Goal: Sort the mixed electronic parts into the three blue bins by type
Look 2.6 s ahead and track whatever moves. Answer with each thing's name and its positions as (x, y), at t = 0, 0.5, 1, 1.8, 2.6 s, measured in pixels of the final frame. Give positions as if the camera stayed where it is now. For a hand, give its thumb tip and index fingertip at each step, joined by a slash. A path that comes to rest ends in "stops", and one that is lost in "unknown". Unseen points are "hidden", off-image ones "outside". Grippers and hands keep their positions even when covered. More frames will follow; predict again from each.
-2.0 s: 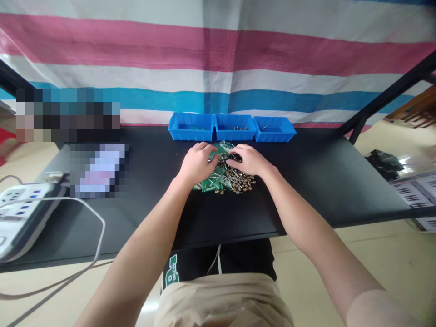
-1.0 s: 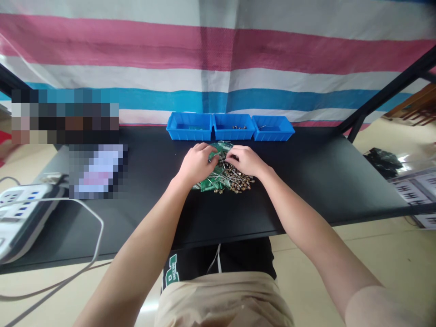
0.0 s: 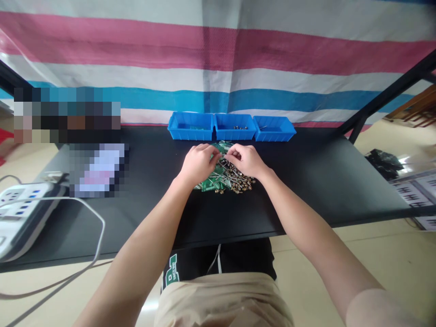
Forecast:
thin silver metal pin: (223, 154) (223, 152) (231, 142) (265, 133) hidden
right hand: (223, 156)/(229, 159) (228, 154)/(226, 156) (237, 146)/(235, 147) (267, 132)/(265, 133) (233, 156)/(236, 150)

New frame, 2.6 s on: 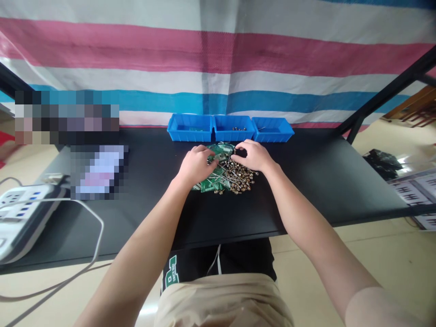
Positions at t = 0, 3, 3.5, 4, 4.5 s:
small round-headed metal screw: hidden (227, 158) (227, 158) (227, 156) (230, 149)
right hand: (232, 157)/(235, 151) (229, 158)/(228, 162) (229, 158)/(229, 162) (230, 155)/(228, 160) (230, 147)/(230, 150)

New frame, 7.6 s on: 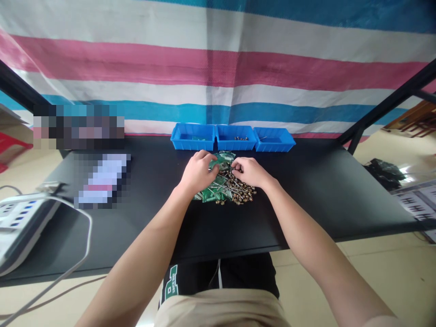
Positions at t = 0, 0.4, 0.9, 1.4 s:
left hand: (216, 164)/(217, 161) (217, 165)/(218, 161) (221, 165)/(221, 160) (226, 168)/(223, 170)
right hand: (233, 172)/(231, 169) (233, 170)/(230, 167) (232, 158)/(231, 163) (225, 162)/(225, 167)

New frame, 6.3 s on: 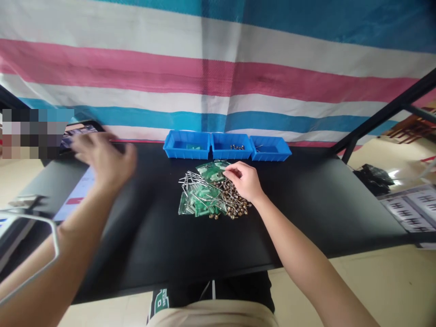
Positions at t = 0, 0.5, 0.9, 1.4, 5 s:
small round-headed metal screw: (223, 172) (249, 155) hidden hidden hidden
right hand: (224, 172)/(225, 173) (248, 153)/(248, 156) (239, 157)/(244, 143) (232, 165)/(236, 149) unknown

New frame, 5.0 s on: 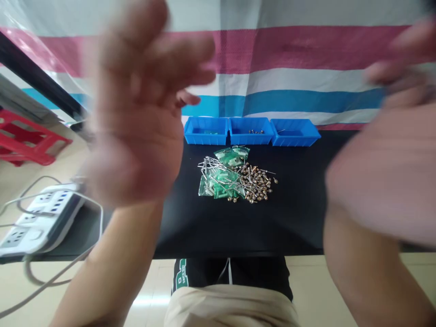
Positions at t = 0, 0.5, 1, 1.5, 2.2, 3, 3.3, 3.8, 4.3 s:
small round-headed metal screw: hidden hidden hidden (240, 169) (239, 160) (234, 161) (232, 158) (234, 156) hidden

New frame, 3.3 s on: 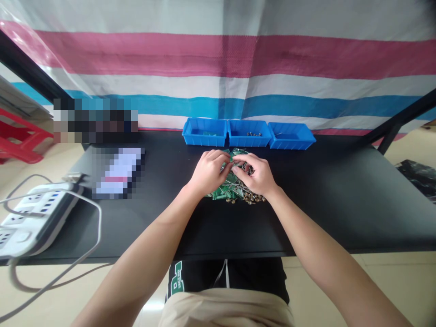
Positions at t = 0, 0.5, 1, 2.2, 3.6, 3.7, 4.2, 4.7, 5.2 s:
right hand: (233, 168)/(230, 161) (236, 167)/(229, 158) (248, 152)/(255, 131) (241, 171)/(242, 169) (234, 168)/(230, 162) (234, 170)/(229, 163) (235, 172)/(228, 163) (236, 168)/(230, 161) (238, 169)/(231, 160)

